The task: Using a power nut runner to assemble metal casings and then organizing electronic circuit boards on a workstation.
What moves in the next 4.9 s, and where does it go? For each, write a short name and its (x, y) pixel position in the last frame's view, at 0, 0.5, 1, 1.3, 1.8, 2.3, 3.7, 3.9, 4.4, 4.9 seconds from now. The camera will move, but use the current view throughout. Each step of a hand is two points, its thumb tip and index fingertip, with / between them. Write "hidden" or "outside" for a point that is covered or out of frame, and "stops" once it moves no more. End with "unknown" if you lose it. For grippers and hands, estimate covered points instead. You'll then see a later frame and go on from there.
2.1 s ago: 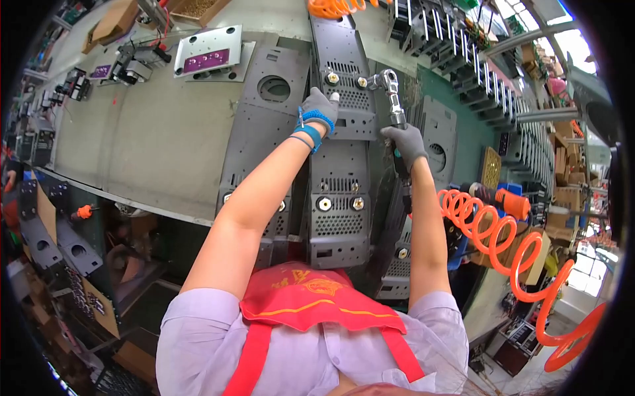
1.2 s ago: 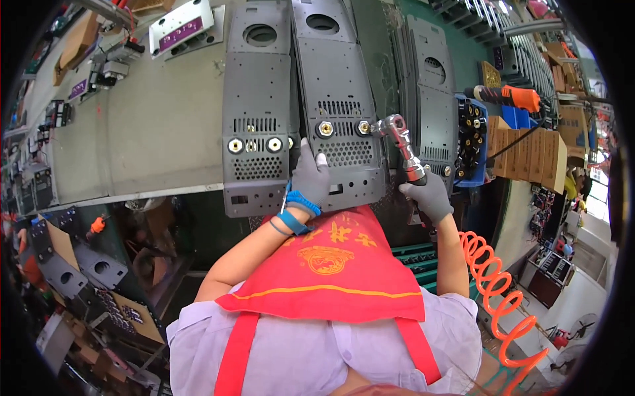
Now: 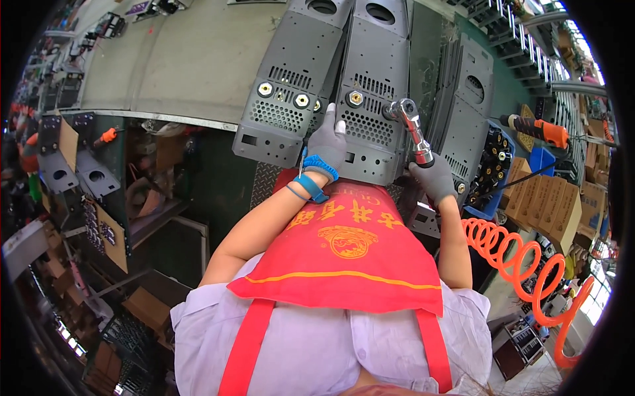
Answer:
pneumatic nut runner: (420, 144) (420, 145) (394, 123) (394, 126) (396, 132) (436, 127) (417, 125) (416, 125) (402, 112) (391, 107)
gray perforated metal casing: (373, 84) (373, 83) (374, 79) (374, 79) (378, 85) (337, 60) (293, 60) stops
gray perforated metal casing: (377, 98) (377, 98) (377, 98) (377, 98) (377, 98) (377, 98) (373, 73) (372, 73) (373, 68) (373, 67)
left hand: (342, 122)/(330, 104) (340, 120)/(329, 104) (341, 122)/(331, 115) (339, 124)/(330, 117) (340, 124)/(334, 119) (285, 103)/(282, 91) (344, 98)/(341, 94) (345, 99)/(341, 95) (343, 98)/(337, 91) (342, 97)/(337, 91)
right hand: (411, 167)/(419, 166) (412, 167)/(420, 166) (392, 146)/(400, 143) (391, 149)/(398, 148) (394, 155)/(402, 156) (420, 151)/(424, 149) (410, 145)/(415, 146) (410, 145)/(416, 147) (394, 135)/(403, 137) (387, 128)/(394, 129)

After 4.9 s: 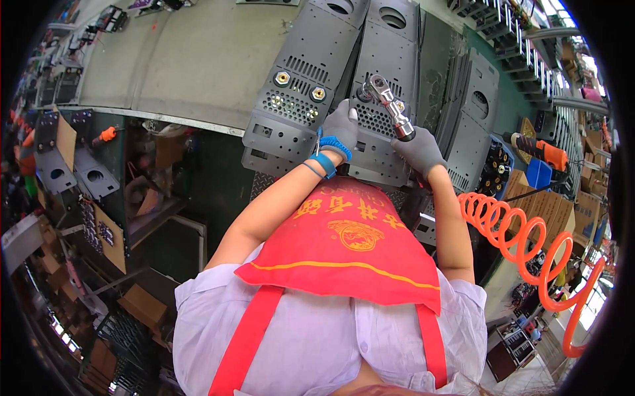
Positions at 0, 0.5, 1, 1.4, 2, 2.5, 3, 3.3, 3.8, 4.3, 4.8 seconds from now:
pneumatic nut runner: (400, 121) (399, 121) (409, 124) (427, 135) (420, 151) (421, 157) (418, 156) (409, 145) (398, 141) (398, 141) (413, 139)
gray perforated metal casing: (384, 79) (385, 79) (368, 81) (294, 97) (310, 84) stops
left hand: (353, 108)/(347, 101) (354, 109)/(348, 103) (326, 109)/(322, 94) (250, 129)/(248, 123) (359, 120)/(350, 114) (361, 124)/(353, 122) (360, 123)/(351, 123) (359, 125)/(352, 124) (359, 125)/(352, 122) (358, 125)/(352, 124) (364, 120)/(356, 118)
right hand: (396, 142)/(402, 142) (395, 142)/(402, 141) (402, 151)/(407, 146) (414, 154)/(419, 157) (412, 168)/(419, 169) (410, 172)/(416, 175) (408, 172)/(414, 175) (401, 165)/(409, 163) (394, 159)/(402, 159) (394, 158)/(402, 160) (403, 160)/(411, 158)

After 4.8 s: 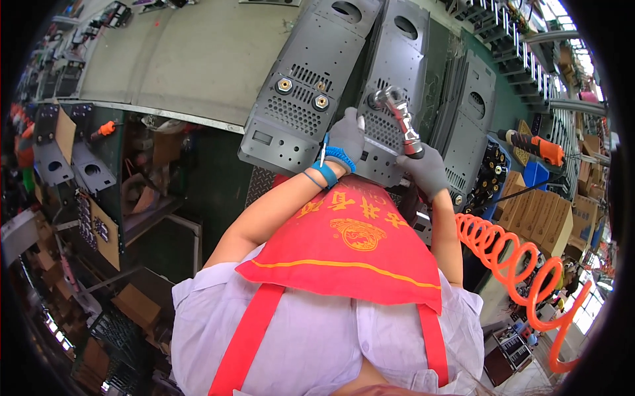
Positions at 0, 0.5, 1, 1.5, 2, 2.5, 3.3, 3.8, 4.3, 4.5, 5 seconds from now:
pneumatic nut runner: (410, 137) (428, 141) (417, 135) (421, 139) (420, 141) (403, 124) (401, 124) (427, 128) (428, 153) (420, 158) (418, 157)
gray perforated metal casing: (393, 87) (310, 57) (369, 11) (369, 11) (369, 11) (369, 11) (369, 11) (369, 11) (369, 11) hidden hidden
gray perforated metal casing: hidden (392, 81) (392, 83) (392, 86) (391, 88) (392, 87) (392, 89) (396, 86) (326, 115) (322, 120) (313, 62)
left hand: (361, 117)/(354, 116) (259, 85)/(256, 73) (370, 99)/(367, 90) (361, 116)/(354, 109) (360, 114)/(352, 111) (357, 119)/(351, 110) (358, 115)/(354, 111) (358, 113)/(350, 112) (250, 132)/(249, 119) (231, 151)/(233, 136) (259, 90)/(255, 82)
right hand: (400, 158)/(408, 156) (412, 156)/(416, 161) (408, 150)/(415, 154) (412, 156)/(418, 160) (412, 158)/(417, 161) (400, 144)/(405, 144) (397, 143)/(404, 145) (417, 152)/(418, 150) (414, 172)/(416, 172) (409, 178)/(411, 178) (405, 175)/(408, 176)

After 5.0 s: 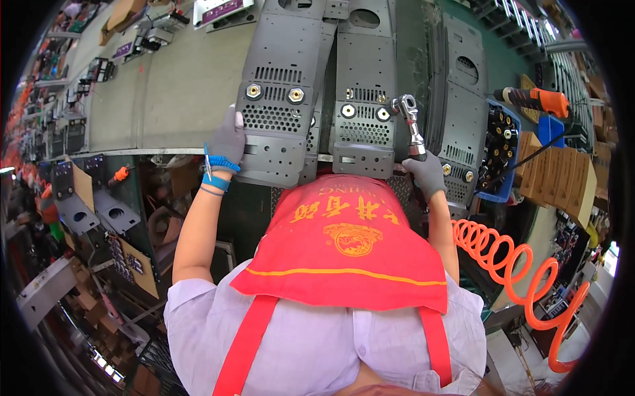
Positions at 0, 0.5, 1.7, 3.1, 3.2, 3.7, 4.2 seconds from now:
pneumatic nut runner: (416, 141) (407, 142) (408, 149) (385, 138) (385, 138) (384, 141) (467, 120)
gray perforated metal casing: (279, 75) (286, 64) stops
gray perforated metal casing: (365, 96) (363, 95) (368, 98) (372, 96) (372, 95) (373, 98) (374, 113)
left hand: (239, 114)/(236, 107) (356, 126)/(348, 109) (349, 133)/(340, 139) (350, 138)/(343, 138) (349, 139)/(343, 139) (349, 144)/(342, 142) (327, 153)/(327, 163)
right hand: (406, 162)/(410, 162) (401, 163)/(409, 160) (401, 167)/(407, 167) (385, 156)/(393, 154) (386, 157)/(394, 154) (387, 159)/(394, 157) (441, 149)/(442, 148)

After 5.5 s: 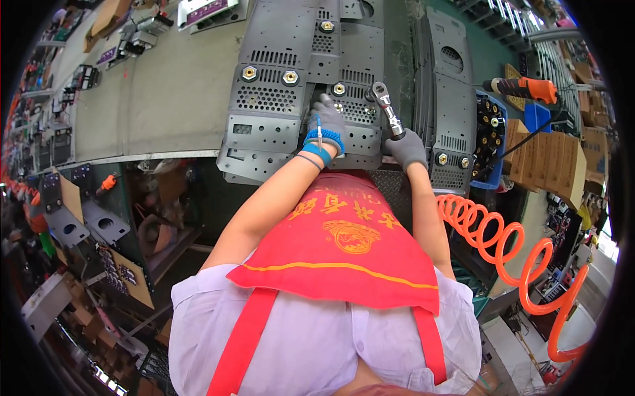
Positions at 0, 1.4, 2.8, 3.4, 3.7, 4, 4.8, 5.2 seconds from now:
pneumatic nut runner: (393, 122) (374, 112) (404, 109) (432, 126) (398, 140) (391, 142) stops
gray perforated metal casing: (357, 79) (364, 79) (387, 81) (289, 41) (264, 64) stops
left hand: (333, 109)/(322, 102) (339, 119)/(333, 122) (352, 109)/(349, 111) (234, 120)/(235, 109) (217, 112)/(220, 121) (264, 103)/(255, 99) (331, 138)/(325, 135) (332, 137)/(325, 135)
right hand: (390, 141)/(396, 140) (377, 131)/(383, 129) (407, 130)/(407, 129) (428, 136)/(426, 136) (388, 161)/(390, 159) stops

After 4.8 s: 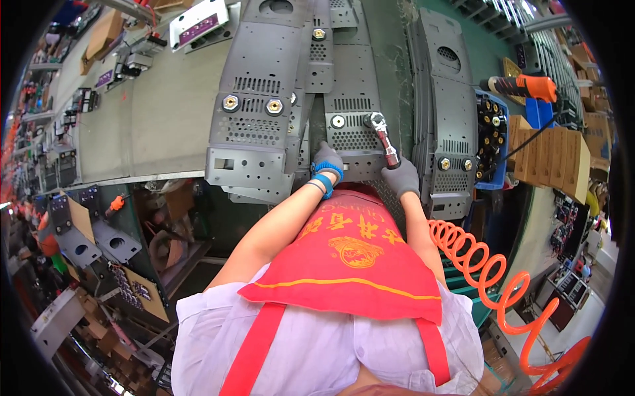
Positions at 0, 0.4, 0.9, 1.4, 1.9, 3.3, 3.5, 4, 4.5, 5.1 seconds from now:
pneumatic nut runner: (389, 150) (389, 149) (368, 147) (367, 147) (364, 149) (478, 177) (489, 187) (483, 174) (464, 170) (463, 171)
left hand: (333, 149)/(326, 147) (333, 149)/(327, 147) (334, 148)/(330, 146) (334, 150)/(331, 147) (335, 153)/(330, 149) (428, 165)/(418, 161) (439, 158)/(430, 155) (434, 157)/(424, 155) (429, 161)/(420, 162) (430, 160)/(422, 163)
right hand: (386, 168)/(392, 162) (387, 168)/(394, 163) (370, 162)/(376, 157) (369, 164)/(375, 159) (365, 165)/(371, 162) (472, 195)/(474, 192) (479, 188)/(480, 182) (478, 193)/(481, 192) (465, 189)/(468, 182) (460, 190)/(463, 186)

